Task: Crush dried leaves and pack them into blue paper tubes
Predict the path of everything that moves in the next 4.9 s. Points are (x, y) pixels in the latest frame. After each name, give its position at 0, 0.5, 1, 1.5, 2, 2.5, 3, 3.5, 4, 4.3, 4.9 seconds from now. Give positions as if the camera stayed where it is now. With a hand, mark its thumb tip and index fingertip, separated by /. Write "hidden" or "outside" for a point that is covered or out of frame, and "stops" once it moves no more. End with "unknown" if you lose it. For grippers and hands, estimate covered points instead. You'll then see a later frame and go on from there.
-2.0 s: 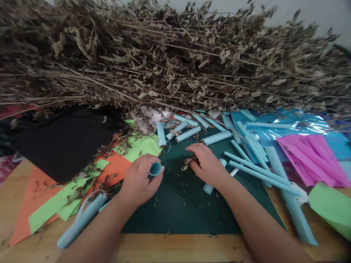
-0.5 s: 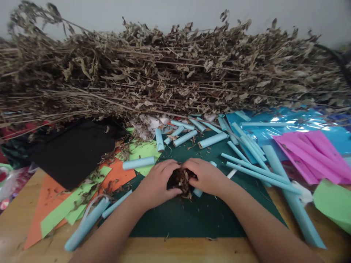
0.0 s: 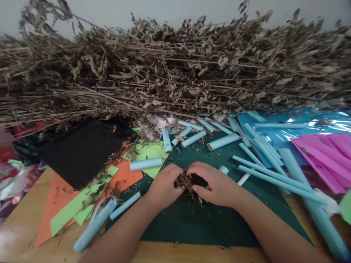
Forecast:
handful of dried leaves: (188, 182) (187, 184) (187, 188) (185, 183) (186, 190) (187, 187) (189, 180) (182, 180) (188, 183) (186, 186) (185, 187)
left hand: (179, 184)/(183, 181) (181, 184)/(184, 188) (179, 188)/(177, 189) (180, 186)/(187, 183) (182, 194)/(179, 194) (182, 187)/(172, 188) (194, 195)/(186, 174) (182, 181)/(178, 173) (189, 195)/(188, 170) (191, 186)/(185, 180) (182, 172)/(177, 177)
right hand: (195, 186)/(188, 178) (196, 184)/(189, 183) (196, 187)/(197, 190) (197, 184)/(189, 183) (194, 192)/(196, 195) (195, 187)/(198, 186) (196, 178)/(199, 177) (192, 191)/(184, 168) (197, 186)/(195, 185) (188, 188)/(193, 192) (183, 195)/(187, 192)

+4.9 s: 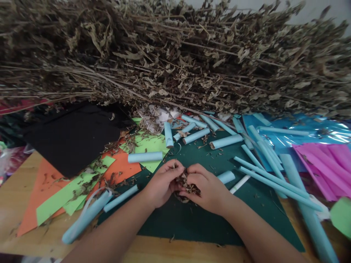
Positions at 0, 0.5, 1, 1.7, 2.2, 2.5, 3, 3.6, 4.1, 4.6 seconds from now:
handful of dried leaves: (186, 184) (187, 185) (197, 188) (187, 187) (191, 195) (187, 184) (183, 181) (187, 186) (179, 175) (186, 172)
left hand: (185, 168)/(179, 173) (187, 186)/(179, 183) (190, 196)/(190, 205) (193, 185)/(185, 179) (178, 193)/(178, 195) (176, 179)/(190, 175) (182, 165)/(186, 170) (173, 186)/(171, 192) (173, 184)/(173, 170) (178, 179)/(168, 165)
right hand: (182, 192)/(187, 189) (185, 189)/(194, 181) (193, 171)/(196, 174) (195, 182)/(195, 189) (189, 188)/(186, 187) (188, 178)/(192, 175) (194, 185)/(194, 191) (195, 170)/(201, 174) (189, 172)/(186, 168) (200, 173)/(199, 170)

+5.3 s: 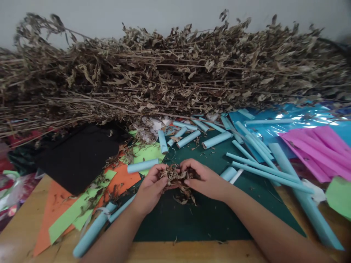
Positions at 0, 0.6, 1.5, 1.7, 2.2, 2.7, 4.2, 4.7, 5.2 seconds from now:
handful of dried leaves: (178, 178) (177, 183) (184, 189) (181, 191) (174, 186) (176, 190) (196, 218) (179, 205) (181, 197)
left hand: (169, 179)/(168, 170) (172, 186)/(175, 175) (169, 188)/(178, 187) (169, 189)/(179, 189) (174, 195)/(179, 191) (169, 193)/(171, 197) (184, 216)/(169, 216) (175, 212)/(189, 187) (190, 202)/(175, 208)
right hand: (187, 182)/(182, 173) (180, 184)/(179, 184) (177, 184)/(184, 185) (177, 180)/(184, 183) (181, 199)/(178, 202) (171, 192)/(178, 198) (192, 229)/(196, 236) (186, 211)/(191, 215) (190, 194)/(194, 194)

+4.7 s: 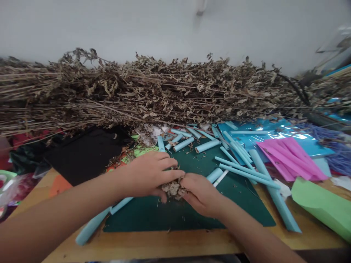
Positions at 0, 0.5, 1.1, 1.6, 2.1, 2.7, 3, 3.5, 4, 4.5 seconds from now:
handful of dried leaves: (174, 188) (176, 185) (174, 183) (175, 186) (170, 183) (175, 184) (174, 181) (173, 181) (173, 184) (172, 184)
left hand: (171, 193)/(182, 175) (183, 184)/(170, 193) (162, 169)/(162, 169) (161, 180)/(173, 172) (163, 194)/(165, 178) (167, 191)/(169, 188) (165, 185)/(162, 188) (163, 183)/(170, 178) (162, 188)/(162, 188) (167, 188)/(162, 189)
right hand: (179, 192)/(183, 197) (183, 183)/(187, 183) (196, 178)/(199, 193) (186, 178)/(177, 175) (178, 189)/(170, 170) (183, 178)/(176, 178) (176, 178)/(180, 176) (181, 180)/(173, 171) (177, 186)/(169, 173) (178, 185)/(180, 188)

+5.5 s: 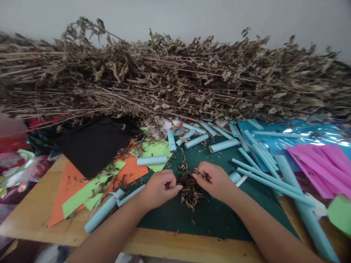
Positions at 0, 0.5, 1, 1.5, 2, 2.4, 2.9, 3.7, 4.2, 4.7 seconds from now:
handful of dried leaves: (190, 188) (189, 187) (188, 188) (189, 185) (185, 191) (185, 183) (185, 184) (181, 187) stops
left hand: (179, 186)/(168, 189) (178, 183)/(179, 186) (180, 185)/(182, 188) (186, 197)/(190, 171) (180, 191)/(175, 192) (177, 184)/(172, 188) (190, 190)/(183, 171) (182, 178)/(175, 185) (172, 193)/(174, 179) (172, 190)/(179, 188)
right hand: (195, 175)/(203, 179) (202, 173)/(196, 174) (189, 189)/(188, 183) (195, 184)/(187, 177) (190, 188)/(189, 189) (196, 183)/(191, 183) (185, 186)/(184, 175) (189, 176)/(189, 177) (194, 185)/(183, 169) (192, 184)/(184, 183)

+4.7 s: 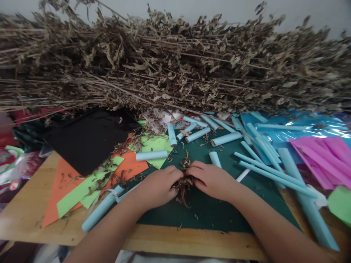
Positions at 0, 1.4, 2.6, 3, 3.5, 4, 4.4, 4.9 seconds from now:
left hand: (174, 185)/(181, 183) (178, 185)/(184, 176) (182, 206)/(187, 171) (176, 179)/(184, 178) (183, 196)/(187, 166) (180, 200)/(180, 165) (173, 187)/(183, 171) (184, 185)/(183, 170)
right hand: (195, 179)/(187, 178) (198, 175)/(193, 175) (202, 182)/(195, 166) (198, 179)/(199, 179) (192, 183)/(190, 173) (197, 178)/(194, 164) (194, 184)/(190, 172) (190, 180)/(190, 172)

